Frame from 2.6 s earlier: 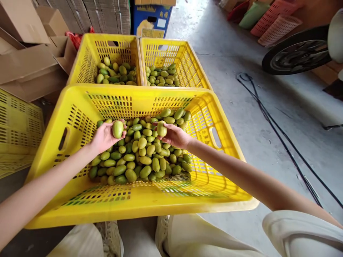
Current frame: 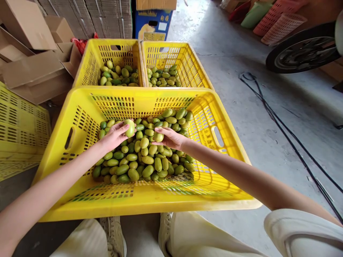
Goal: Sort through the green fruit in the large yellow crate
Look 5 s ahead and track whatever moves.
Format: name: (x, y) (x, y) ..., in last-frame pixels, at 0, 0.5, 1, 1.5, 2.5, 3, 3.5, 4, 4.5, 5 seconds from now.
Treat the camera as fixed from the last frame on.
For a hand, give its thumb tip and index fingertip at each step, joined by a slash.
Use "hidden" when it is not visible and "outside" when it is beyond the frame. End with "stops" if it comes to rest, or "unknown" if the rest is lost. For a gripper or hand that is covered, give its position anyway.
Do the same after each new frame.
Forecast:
olive green oval fruit: (159, 136) (160, 134) (158, 134) (152, 130) (156, 135) (154, 135) (158, 137) (149, 134) (157, 136) (155, 133)
left hand: (131, 126)/(131, 122) (132, 120)/(130, 122) (134, 123)/(128, 123) (125, 122)/(130, 120) (134, 123)/(133, 122) (130, 121)/(132, 123) (136, 126)/(130, 125) (129, 124)/(130, 123) (133, 122)/(129, 124) (133, 123)/(128, 123)
right hand: (152, 130)/(156, 129) (153, 128)/(154, 127) (149, 132)/(151, 129) (152, 129)/(151, 126) (146, 134)/(151, 130) (151, 133)/(150, 129) (149, 136)/(154, 131) (148, 132)/(150, 129) (150, 130)/(151, 130) (148, 129)/(151, 128)

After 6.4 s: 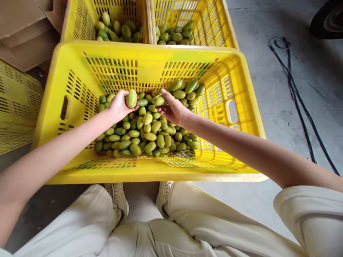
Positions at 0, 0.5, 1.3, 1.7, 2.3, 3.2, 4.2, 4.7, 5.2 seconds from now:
light green oval fruit: (131, 99) (130, 96) (132, 95) (131, 98) (132, 93) (131, 94) (133, 88) (126, 87) (131, 95)
olive green oval fruit: (160, 101) (164, 102) (165, 103) (162, 100) (163, 97) (162, 99) (155, 98) (163, 96) (160, 92)
left hand: (129, 92)/(135, 91) (130, 85)/(129, 90) (133, 78)/(131, 89) (129, 83)/(135, 94) (135, 86)/(130, 85) (132, 80)/(136, 89) (136, 80)/(135, 81) (139, 86)/(132, 85) (144, 89)/(136, 92)
right hand: (158, 87)/(158, 96) (156, 91)/(161, 95) (159, 88)/(159, 98) (156, 88)/(158, 93) (159, 81)/(158, 92) (154, 88)/(157, 93) (154, 89)/(154, 91) (155, 84)/(156, 90) (151, 88)/(158, 90)

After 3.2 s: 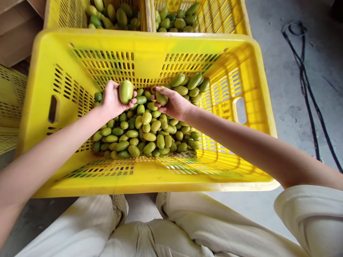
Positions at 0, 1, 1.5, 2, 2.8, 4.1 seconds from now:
light green oval fruit: (126, 92) (128, 86) (120, 85) (126, 94) (127, 87) (123, 90)
olive green oval fruit: (161, 97) (154, 96) (162, 93) (158, 90) (164, 94) (164, 95)
left hand: (126, 76)/(132, 86) (131, 76)/(130, 77) (134, 83)/(127, 82) (140, 86)/(131, 90) (128, 70)/(134, 81) (126, 77)/(127, 81)
right hand: (152, 85)/(155, 91) (152, 86)/(153, 88) (153, 81)/(155, 87) (148, 85)/(156, 87) (154, 80)/(161, 86) (151, 81)/(161, 87)

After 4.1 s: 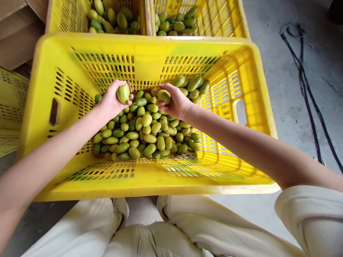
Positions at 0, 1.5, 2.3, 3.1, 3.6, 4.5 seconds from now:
light green oval fruit: (123, 93) (128, 97) (127, 103) (130, 98) (134, 98) (133, 94)
olive green oval fruit: (164, 97) (163, 100) (162, 105) (164, 104) (164, 102) (161, 92)
left hand: (127, 80)/(127, 84) (135, 83)/(132, 87) (139, 95)/(131, 91) (140, 79)/(136, 91) (137, 83)/(139, 91) (135, 83)/(134, 88)
right hand: (152, 83)/(161, 89) (149, 93)/(157, 94) (150, 100)/(156, 98) (154, 98)/(160, 96) (153, 98)/(159, 94) (155, 78)/(163, 89)

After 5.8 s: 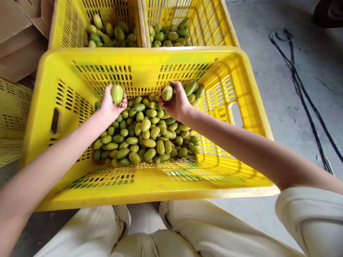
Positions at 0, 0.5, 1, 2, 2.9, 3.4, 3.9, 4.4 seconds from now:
light green oval fruit: (117, 94) (121, 85) (113, 89) (117, 92) (121, 93) (123, 94) (126, 97) (114, 72)
olive green oval fruit: (168, 93) (154, 98) (156, 94) (168, 86) (160, 91) (171, 66) (180, 29) hidden
left hand: (115, 73)/(122, 87) (123, 76)/(121, 77) (107, 69)/(116, 78) (116, 75)/(115, 79) (122, 77)/(123, 81) (121, 82)/(123, 82) (129, 87)/(129, 87) (114, 49)/(117, 57)
right hand: (168, 80)/(164, 87) (142, 87)/(150, 89) (152, 82)/(155, 85) (163, 68)/(164, 82) (154, 82)/(156, 84) (177, 58)/(172, 56) (196, 16)/(194, 23) outside/(198, 24)

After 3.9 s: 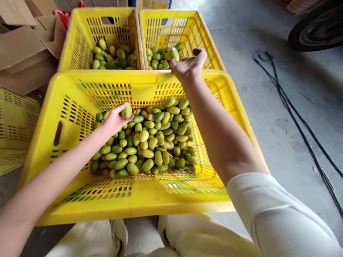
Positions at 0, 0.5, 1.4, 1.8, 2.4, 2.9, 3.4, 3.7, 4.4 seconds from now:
light green oval fruit: (126, 111) (117, 91) hidden hidden hidden hidden hidden hidden hidden
pale yellow-green oval fruit: hidden hidden hidden hidden hidden hidden (118, 133) (121, 128) (122, 122)
glossy green oval fruit: hidden hidden hidden hidden hidden hidden hidden (168, 147) (164, 116)
left hand: (130, 102)/(129, 103) (117, 72)/(119, 80) (147, 87)/(149, 78) (145, 148)/(152, 137) (143, 149)/(148, 141) (135, 137)/(144, 135) (124, 137)/(122, 131) (127, 125)/(125, 127) (121, 111)/(124, 116)
right hand: (187, 46)/(186, 52) (202, 26)/(189, 53) (177, 25)/(172, 47) (183, 50)/(180, 63) unknown

